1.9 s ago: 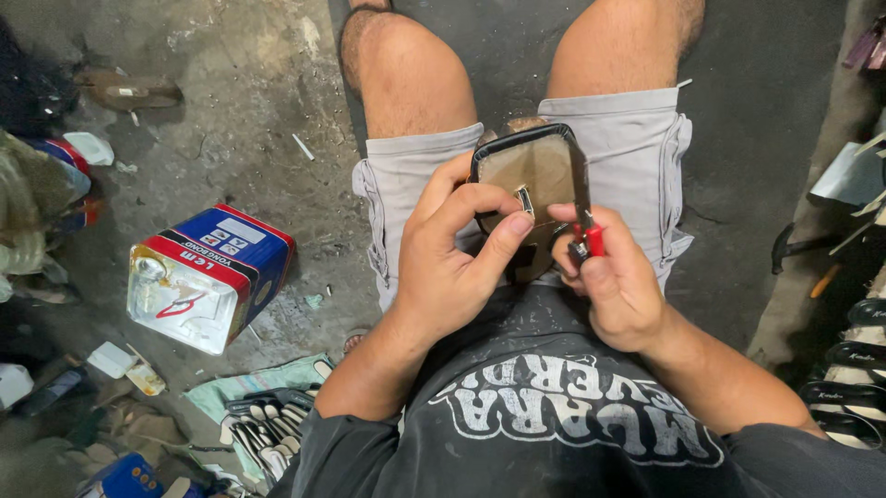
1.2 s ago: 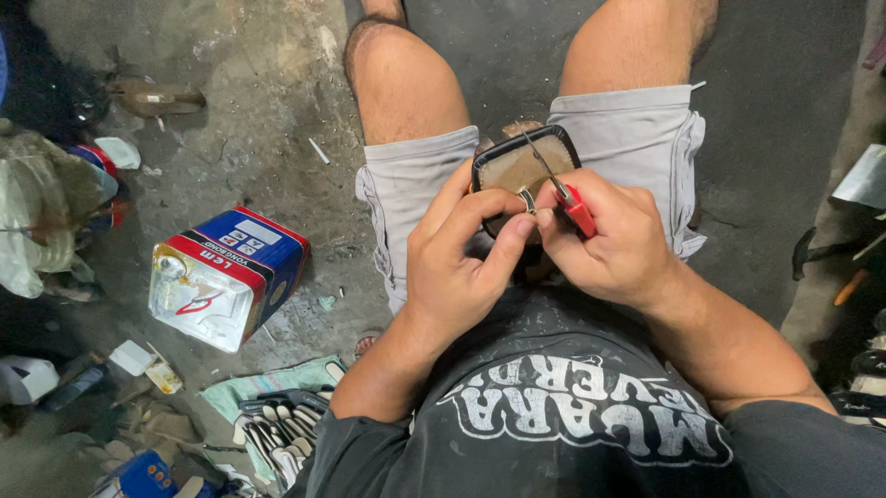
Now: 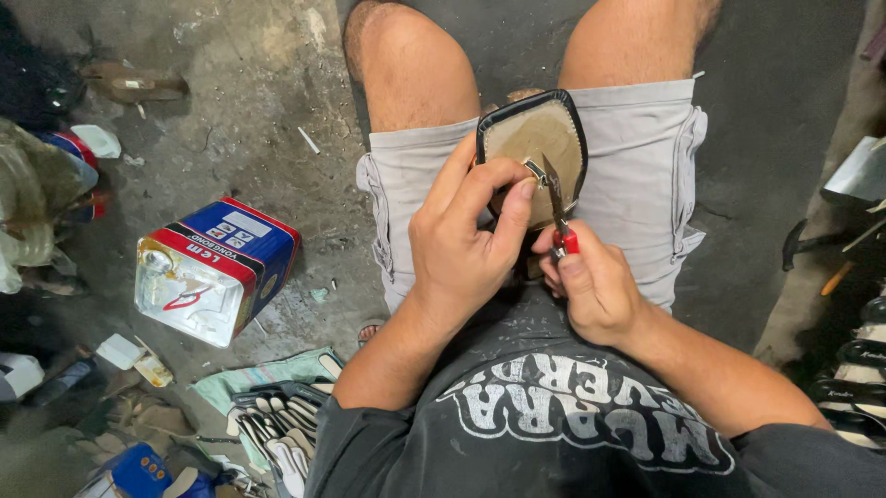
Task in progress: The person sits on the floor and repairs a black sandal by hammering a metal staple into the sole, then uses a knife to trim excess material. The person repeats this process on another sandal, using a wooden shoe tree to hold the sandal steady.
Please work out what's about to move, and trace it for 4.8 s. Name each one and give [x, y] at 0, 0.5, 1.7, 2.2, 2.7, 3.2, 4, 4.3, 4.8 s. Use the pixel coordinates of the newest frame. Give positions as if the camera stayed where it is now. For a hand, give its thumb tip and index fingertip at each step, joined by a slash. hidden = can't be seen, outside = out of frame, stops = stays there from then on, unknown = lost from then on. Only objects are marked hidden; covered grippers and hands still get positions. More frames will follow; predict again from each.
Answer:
black sandal with tan underside: [533, 155] [535, 156] [533, 185] [514, 188] [518, 185] [519, 177] [517, 183] [527, 188] [537, 178]
wooden shoe last: [521, 95] [524, 99] [525, 133] [504, 139] [507, 134] [512, 126] [509, 130] [515, 129] [531, 124]
red utility knife: [562, 228] [563, 220] [613, 193] [566, 209] [570, 203] [589, 197] [589, 216] [578, 248] [559, 239]
left hand: [524, 183]/[516, 170] [530, 187]/[521, 174] [528, 225]/[520, 207] [511, 231]/[501, 219] [513, 222]/[501, 211] [515, 222]/[510, 206] [511, 220]/[501, 207] [516, 222]/[511, 211] [526, 221]/[522, 210]
right hand: [564, 254]/[543, 248] [570, 247]/[539, 251] [560, 217]/[562, 199] [528, 223]/[542, 214] [529, 222]/[546, 212] [530, 230]/[541, 190] [533, 217]/[539, 202] [570, 268]/[550, 236] [560, 269]/[544, 247]

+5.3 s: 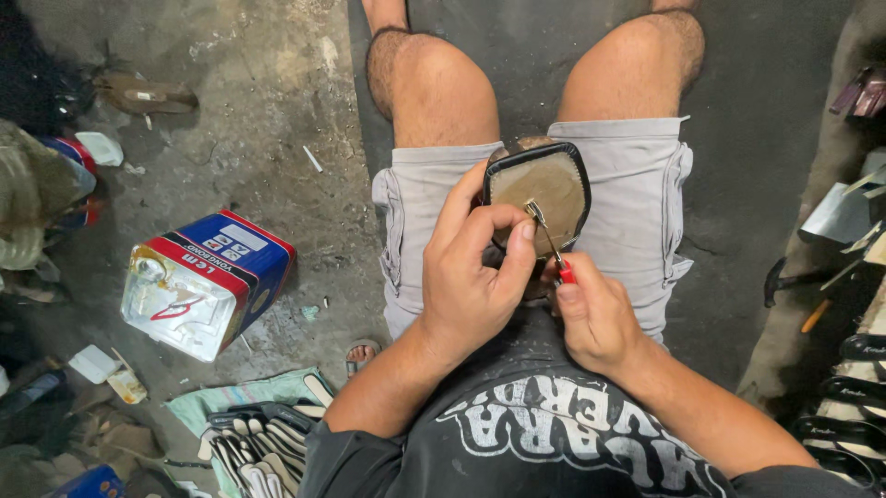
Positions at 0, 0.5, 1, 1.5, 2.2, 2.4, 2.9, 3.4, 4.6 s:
black sandal with tan underside: [540, 196] [543, 190] [542, 188] [543, 199] [536, 206] [533, 202] [545, 194] [548, 196] [602, 189]
wooden shoe last: [530, 142] [534, 133] [534, 130] [536, 130] [531, 150] [529, 141] [541, 140] [553, 146] [631, 148]
red utility knife: [561, 266] [558, 251] [552, 250] [614, 242] [590, 224] [601, 198] [564, 268] [564, 244] [727, 187]
left hand: [528, 224]/[521, 216] [535, 217]/[523, 210] [531, 214]/[523, 204] [527, 213]/[523, 205] [527, 227]/[514, 221] [525, 221]/[515, 212] [532, 225]/[524, 217] [542, 235]/[534, 226] [577, 207]/[564, 207]
right hand: [559, 275]/[547, 267] [562, 270]/[538, 273] [552, 269]/[533, 274] [615, 259]/[569, 240] [546, 221]/[555, 222] [552, 217]/[557, 213] [564, 286]/[553, 270] [566, 270]/[553, 257] [604, 200]/[670, 188]

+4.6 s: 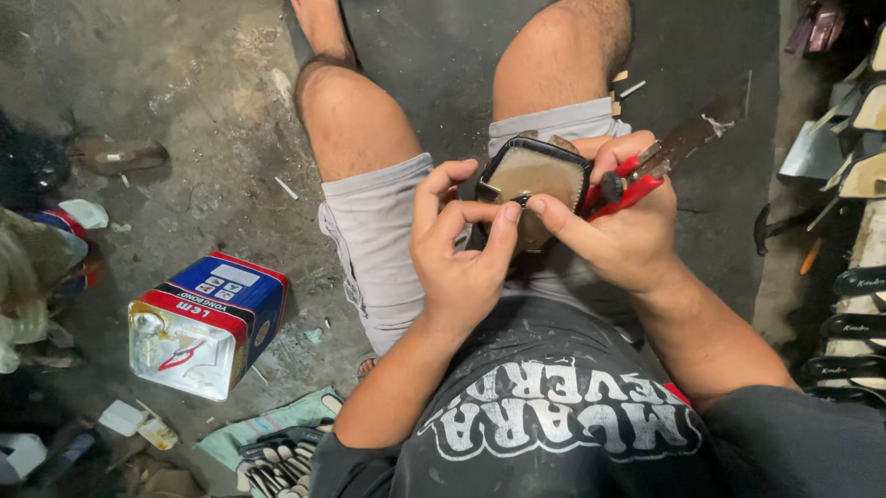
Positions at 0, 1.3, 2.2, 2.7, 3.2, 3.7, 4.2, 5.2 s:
black sandal with tan underside: [534, 187] [466, 213] [461, 159] [454, 169] [451, 162] [439, 164] [450, 168] [435, 167]
wooden shoe last: [554, 141] [403, 193] [394, 136] [392, 145] [403, 131] [410, 129] [413, 136] [418, 150]
red utility knife: [651, 166] [663, 96] stops
wooden-handled hammer: hidden [681, 168] [752, 229] [619, 193] [686, 259] [586, 215] [505, 217] [651, 205]
left hand: [513, 210]/[501, 212] [383, 243]/[360, 187] [382, 162]/[351, 145] [374, 157]/[346, 143] [374, 163]/[345, 146] [362, 161]/[343, 146] [356, 153]/[341, 134] [357, 169]/[310, 132]
right hand: [540, 197]/[599, 174] [663, 172]/[696, 157] [647, 227]/[675, 170] [617, 251]/[633, 187] [557, 252]/[554, 226] [563, 259]/[535, 214] [503, 270]/[483, 228] [621, 188]/[624, 184]

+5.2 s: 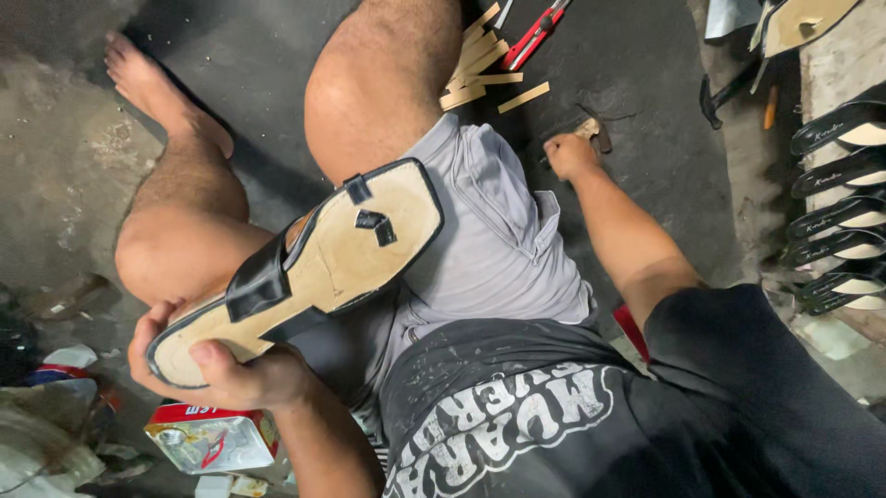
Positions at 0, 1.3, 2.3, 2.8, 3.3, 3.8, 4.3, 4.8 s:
black sandal with tan underside: [298, 277] [364, 204] [394, 238] [145, 400] [301, 150] [855, 43] [843, 59] [843, 59]
wooden shoe last: [296, 231] [301, 215] [403, 277] [400, 290] [445, 303] stops
black sandal with loose straps: [807, 21] [807, 21] [807, 21] [807, 21] [807, 21] [807, 21] [807, 21] outside
left hand: [199, 349]/[141, 320] [282, 303]/[196, 307] [275, 374]/[288, 311] outside/[5, 467] [216, 360]/[264, 224] [382, 246]/[378, 214] [394, 241]/[387, 213] [455, 261]/[452, 224]
right hand: [544, 138]/[547, 131] [339, 306]/[318, 281] [433, 357]/[401, 308] [466, 373]/[396, 365] [481, 261]/[445, 220] [839, 74]/[845, 56] [837, 32]/[817, 24] [649, 151]/[648, 151]

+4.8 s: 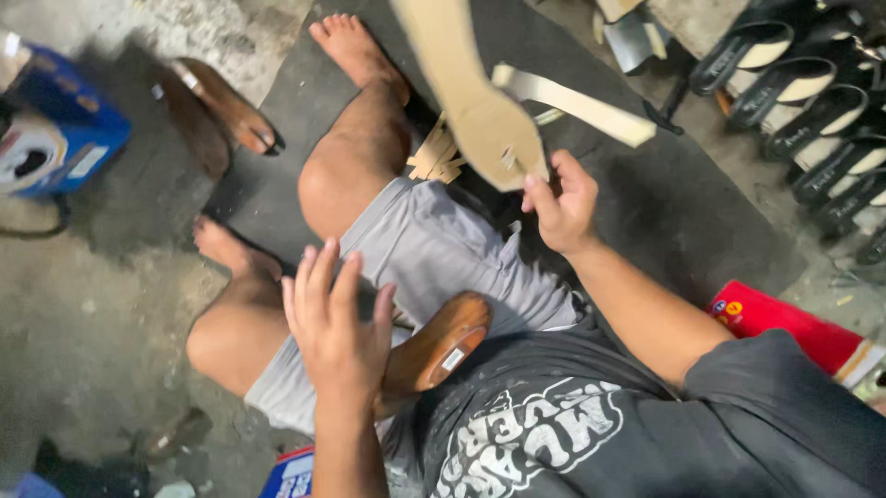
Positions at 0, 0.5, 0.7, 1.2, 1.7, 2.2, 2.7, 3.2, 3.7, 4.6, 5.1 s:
wooden shoe last: [436, 349] [413, 355] [405, 299] [376, 308] [435, 354] [412, 359] [408, 366] [414, 366] [384, 390] [359, 379] [354, 390]
black sandal with loose straps: [471, 97] [139, 406] [221, 366] [315, 298] [424, 347] [405, 375] [396, 377] [400, 377] [361, 395] [344, 384] [339, 394]
left hand: [385, 290]/[355, 256] outside/[96, 393] outside/[190, 378] [271, 384]/[328, 317] [315, 384]/[392, 326] [336, 415]/[282, 338] [323, 414]/[267, 352] [326, 413]/[277, 352] [320, 413]/[270, 352] [317, 391]/[263, 335] [311, 396]/[257, 337]
right hand: [530, 176]/[536, 177] [434, 388]/[388, 365] [423, 353]/[394, 314] [402, 333]/[387, 317] [358, 315]/[326, 300] [337, 334]/[309, 293] [363, 362]/[366, 344] [388, 314]/[383, 313] [363, 327]/[356, 317] [352, 332]/[339, 333] [348, 336]/[343, 344]

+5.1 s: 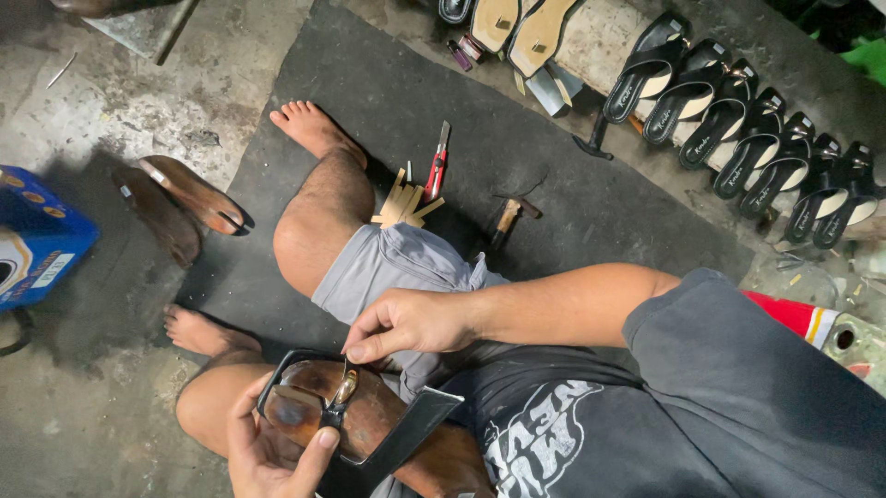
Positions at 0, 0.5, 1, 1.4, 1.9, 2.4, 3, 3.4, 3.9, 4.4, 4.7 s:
wooden shoe last: [367, 426] [357, 393] [283, 329] [381, 357] [394, 395] [437, 332] [476, 308] [450, 354] [466, 351] [358, 402] [360, 416]
black sandal with loose straps: [353, 425] [319, 379] [287, 323] [346, 336] [382, 391] [422, 328] [450, 295] [437, 344] [457, 346] [358, 402] [358, 401]
left hand: [326, 429]/[267, 379] [303, 380]/[259, 334] [284, 310]/[239, 279] [317, 344]/[271, 301] [374, 415]/[299, 349] [394, 394]/[412, 404] [389, 394]/[405, 395] [423, 389]/[447, 363] [406, 378]/[445, 328] [374, 458]/[341, 385] [353, 475]/[345, 379]
right hand: [353, 356]/[350, 368] [339, 312]/[328, 320] [342, 309]/[329, 313] [423, 292]/[400, 275] [445, 373]/[457, 351] [473, 301]/[458, 296] [472, 221]/[458, 224] [427, 327]/[406, 339] [441, 313]/[430, 318] [405, 403]/[418, 373] [393, 379]/[404, 377]

